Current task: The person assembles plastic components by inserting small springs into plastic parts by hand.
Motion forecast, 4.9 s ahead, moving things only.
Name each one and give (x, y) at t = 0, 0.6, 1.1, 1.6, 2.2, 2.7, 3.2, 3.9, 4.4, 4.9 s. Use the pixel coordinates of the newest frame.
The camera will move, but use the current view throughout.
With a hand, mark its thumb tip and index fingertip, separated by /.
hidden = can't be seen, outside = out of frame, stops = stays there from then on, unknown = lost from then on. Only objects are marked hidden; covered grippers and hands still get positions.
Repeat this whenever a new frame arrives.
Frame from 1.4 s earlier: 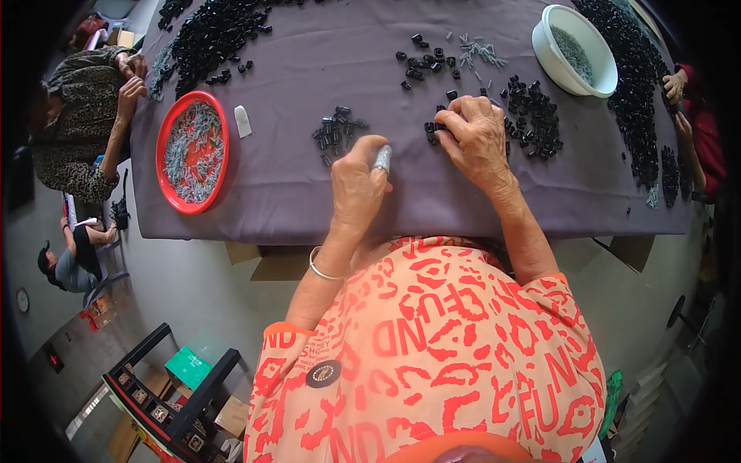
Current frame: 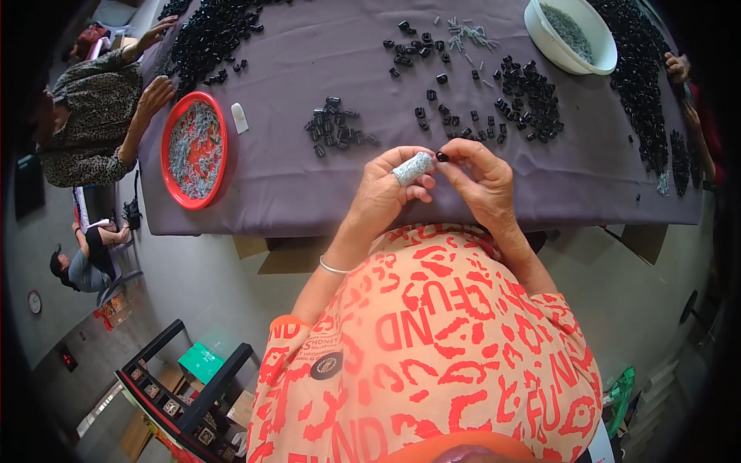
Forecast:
small black plastic part: (441, 156) (442, 152) (433, 157) (404, 122) (372, 137) stops
small black plastic part: (424, 124) (424, 124) (424, 124) (424, 118) (422, 139) (407, 141) (411, 137) (409, 156) stops
left hand: (417, 161)/(429, 153) (408, 159)/(425, 151) (413, 158)/(425, 153) (403, 132)/(403, 114) (409, 141)/(419, 132) (393, 150)/(402, 139) (399, 144)/(407, 132) (411, 164)/(406, 145) (413, 170)/(408, 151) (413, 168)/(410, 151)
right hand: (443, 166)/(444, 150) (444, 164)/(441, 146) (441, 171)/(441, 152) (434, 127)/(434, 117) (437, 150)/(431, 139) (496, 60)/(496, 54) (466, 73)/(470, 70) (432, 159)/(431, 153) (431, 172)/(430, 161) (430, 165)/(430, 159)

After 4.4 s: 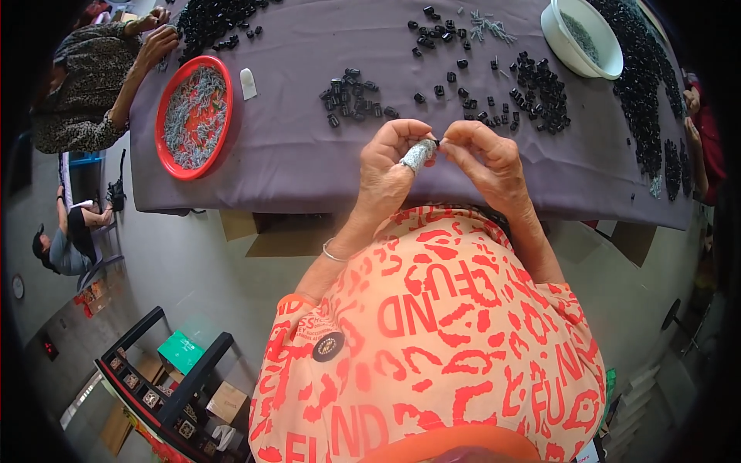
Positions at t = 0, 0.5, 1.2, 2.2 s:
small black plastic part: (432, 139) (430, 137) (427, 135) (416, 124)
small black plastic part: (419, 98) (419, 98) (419, 98) (449, 117)
small gray spring: (439, 142) (437, 141) (434, 139) (426, 125)
left hand: (430, 148)/(426, 129) (428, 147)/(426, 130) (426, 145)/(423, 130) (412, 133)/(408, 119)
right hand: (448, 151)/(447, 140) (446, 144)/(448, 138) (441, 143)/(442, 137) (448, 122)/(444, 102)

